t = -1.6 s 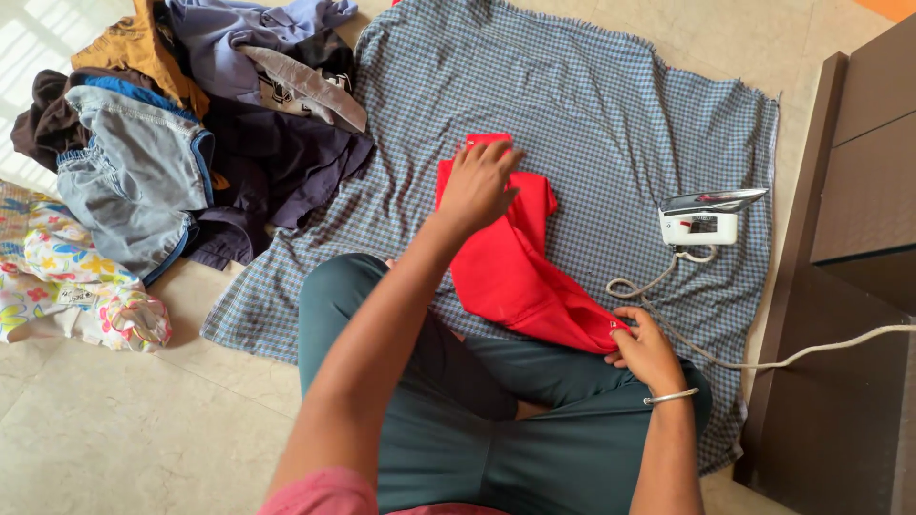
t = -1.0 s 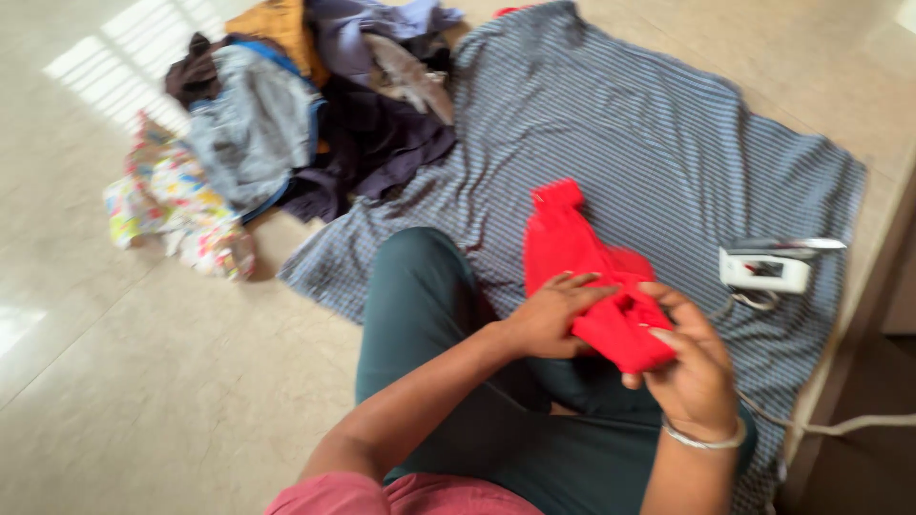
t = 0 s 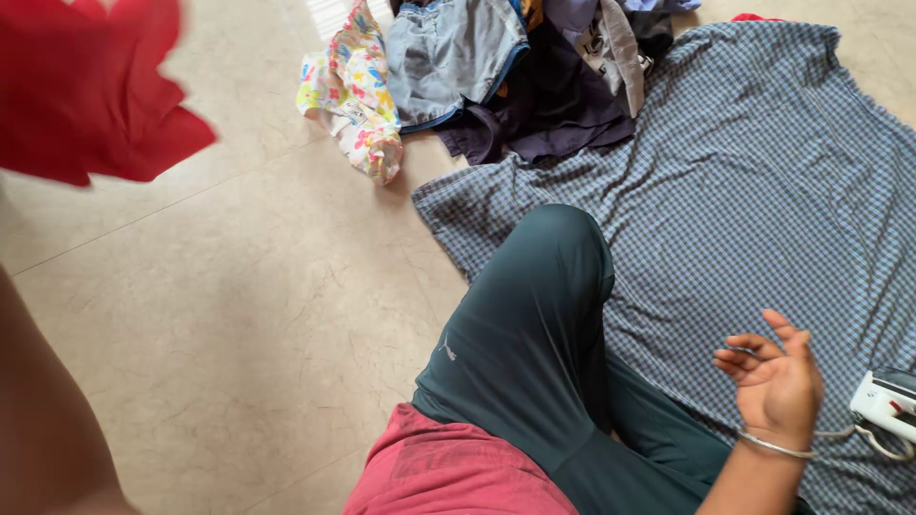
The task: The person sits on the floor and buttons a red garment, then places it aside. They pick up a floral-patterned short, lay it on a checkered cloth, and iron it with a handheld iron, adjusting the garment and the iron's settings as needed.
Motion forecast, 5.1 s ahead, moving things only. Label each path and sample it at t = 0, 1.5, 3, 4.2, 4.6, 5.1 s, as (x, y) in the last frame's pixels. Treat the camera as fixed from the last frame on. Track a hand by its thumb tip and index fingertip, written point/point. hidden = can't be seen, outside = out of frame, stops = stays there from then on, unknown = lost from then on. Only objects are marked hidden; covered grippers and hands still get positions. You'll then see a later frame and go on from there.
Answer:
red garment: (86, 89) (338, 220) hidden hidden hidden hidden
white floral-patterned garment: (352, 94) (551, 132) (664, 320) (725, 292) (854, 252) (728, 287)
left hand: (89, 118)/(56, 38) (595, 78)/(619, 23) (613, 273)/(621, 250) (757, 229)/(749, 221) (801, 209)/(826, 202) (670, 292)/(682, 269)
right hand: (809, 336)/(766, 324) (710, 350)/(697, 348) (722, 375)/(734, 358) (801, 323)/(816, 318) (868, 334)/(911, 330) (703, 351)/(720, 352)

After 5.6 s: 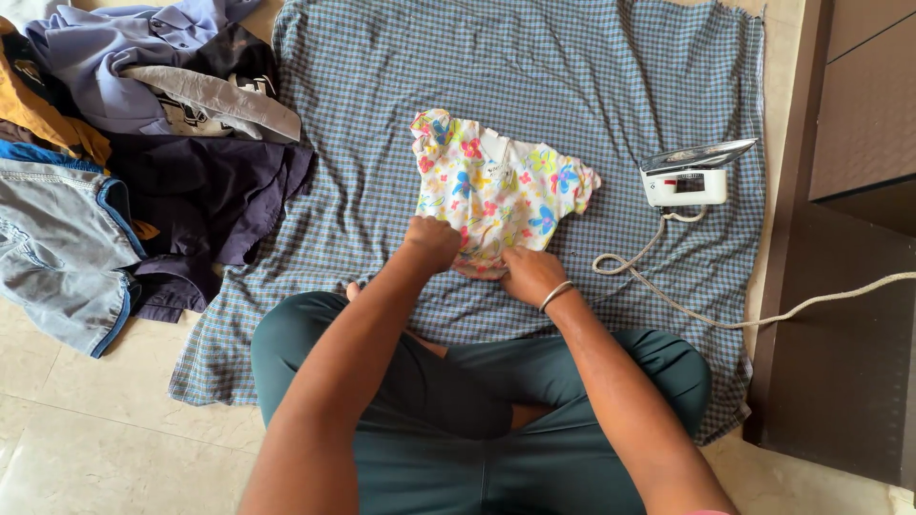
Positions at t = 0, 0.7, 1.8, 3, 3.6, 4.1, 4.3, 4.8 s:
white floral-patterned garment: (495, 187) (483, 210) (483, 211) (477, 203) stops
white and chrome corded iron: (688, 177) (688, 177) (684, 175) (517, 239) (534, 235) (542, 234) (538, 214) (536, 200)
left hand: (446, 256)/(446, 249) (469, 263)/(451, 200) (506, 340)/(500, 294) (503, 339)/(499, 313) stops
right hand: (506, 274)/(510, 263) (492, 243)/(514, 205) (693, 175)/(724, 174) (506, 233)/(526, 217) (523, 224)/(543, 212) (535, 209)/(560, 205) (532, 186)/(556, 183) (532, 171)/(560, 166)

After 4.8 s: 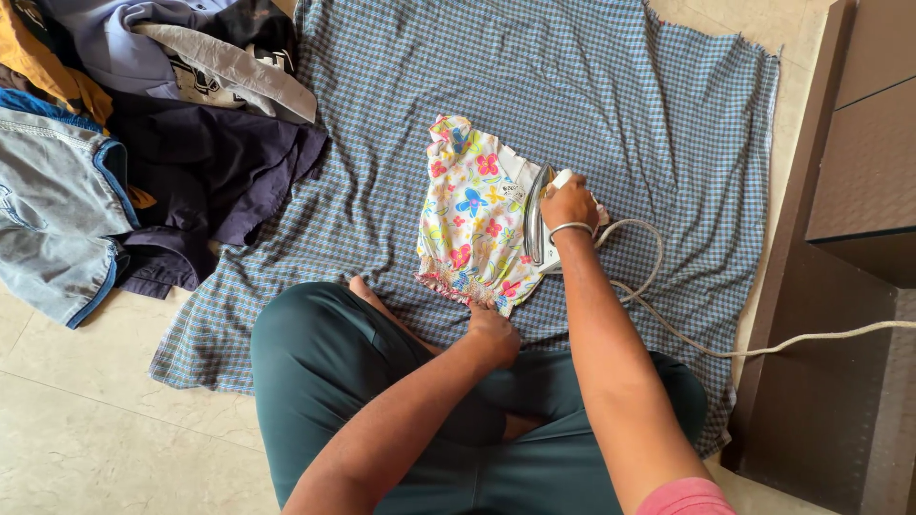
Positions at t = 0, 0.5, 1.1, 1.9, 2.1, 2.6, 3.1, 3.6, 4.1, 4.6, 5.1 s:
white and chrome corded iron: (551, 217) (555, 245) (532, 269) (547, 254) (532, 268) (546, 254) (550, 239) (548, 210) (547, 218) (546, 241) (537, 265)
left hand: (505, 353)/(503, 329) (515, 326)/(498, 308) (449, 271)/(444, 254) (436, 280)/(435, 255) (431, 285)/(436, 254) (427, 275)/(433, 250) (426, 280)/(431, 251) (427, 278)/(430, 252) stops
right hand: (552, 188)/(580, 186) (550, 217)/(580, 213) (520, 263)/(540, 250) (538, 244)/(557, 231) (521, 270)/(539, 253) (536, 245)/(559, 234) (544, 213)/(570, 212) (548, 179)/(572, 177) (545, 191)/(571, 189) (541, 216)/(568, 214) (525, 255)/(547, 245)

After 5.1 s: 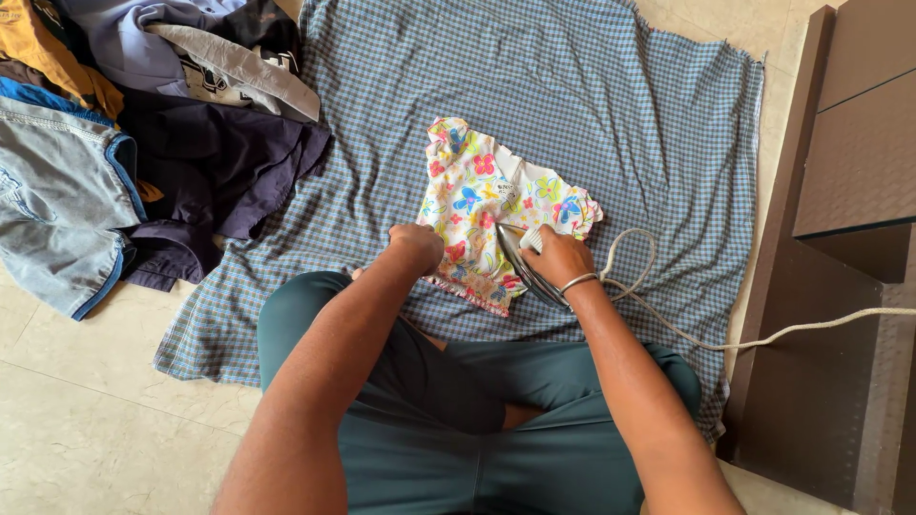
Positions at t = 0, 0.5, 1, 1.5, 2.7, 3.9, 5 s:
white and chrome corded iron: (534, 260) (528, 246) (548, 250) (544, 219) (540, 240) (518, 253) (493, 234)
left hand: (426, 267)/(429, 249) (425, 272)/(425, 252) (426, 272)/(425, 250) (429, 274)/(426, 251) (424, 263)/(427, 251) (456, 284)/(450, 264) (453, 284)/(443, 263)
right hand: (522, 251)/(543, 240) (516, 237)/(534, 222) (539, 230)/(565, 226) (539, 194)/(564, 189) (534, 218)/(558, 213) (510, 245)/(528, 234) (487, 227)/(505, 214)

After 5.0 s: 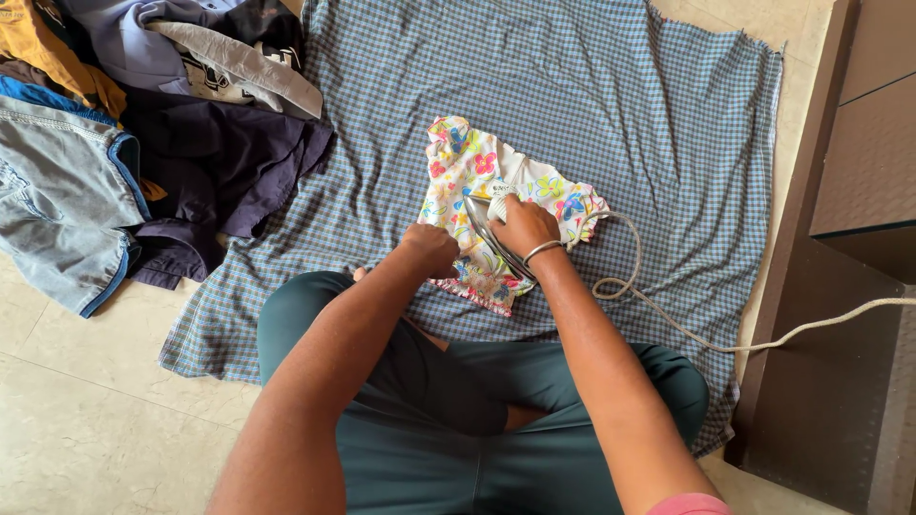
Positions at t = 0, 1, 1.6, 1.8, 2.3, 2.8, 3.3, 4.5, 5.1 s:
white and chrome corded iron: (498, 230) (550, 244) (546, 208) (544, 207) (546, 213) (550, 248) (546, 273) (553, 260) (683, 226)
left hand: (456, 280)/(446, 259) (453, 281)/(443, 259) (454, 281)/(442, 260) (455, 282)/(443, 259) (456, 281)/(445, 260) (457, 280)/(445, 256) (441, 273)/(430, 250) (450, 267)/(434, 248) (525, 265)/(525, 227)
right hand: (492, 223)/(510, 210) (542, 223)/(567, 219) (540, 184)/(563, 177) (536, 185)/(559, 178) (543, 189)/(567, 185) (542, 230)/(565, 218) (536, 268)/(553, 254) (543, 250)/(561, 237) (698, 200)/(712, 203)

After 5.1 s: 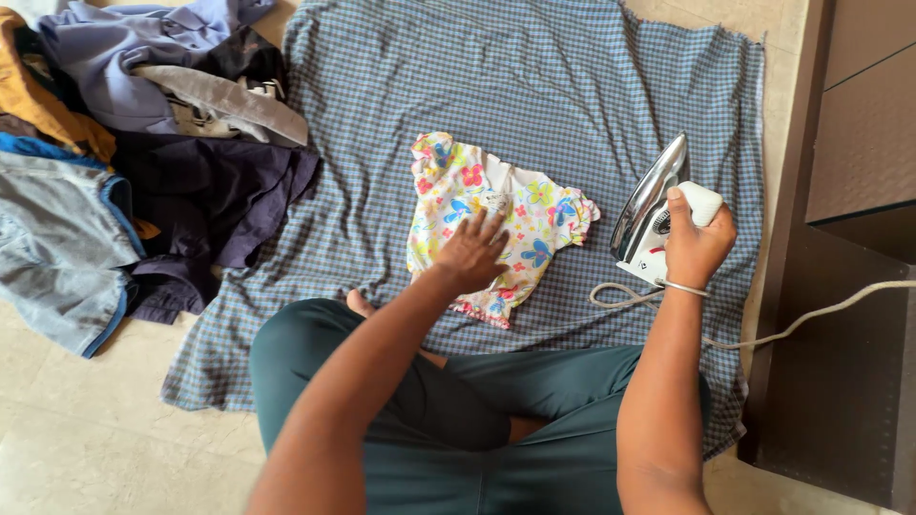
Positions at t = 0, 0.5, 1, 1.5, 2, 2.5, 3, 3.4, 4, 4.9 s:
white and chrome corded iron: (660, 217) (669, 216) (662, 216) (667, 211) (651, 197) (512, 240) (448, 229) (442, 238) (512, 263) (588, 207)
left hand: (508, 268)/(506, 230) (532, 278)/(521, 237) (540, 296)/(530, 253) (545, 288)/(533, 247) (545, 307)/(537, 294) (389, 235)/(386, 231) (381, 183)/(367, 182) (379, 181)/(365, 176) (393, 196)/(380, 187) (400, 203)/(389, 189)
right hand: (672, 191)/(687, 193) (692, 191)/(697, 197) (685, 193)/(688, 200) (695, 187)/(692, 194) (673, 180)/(673, 187) (502, 245)/(524, 230) (434, 211)/(459, 207) (431, 229)/(453, 220) (500, 259)/(520, 241) (598, 184)/(603, 189)

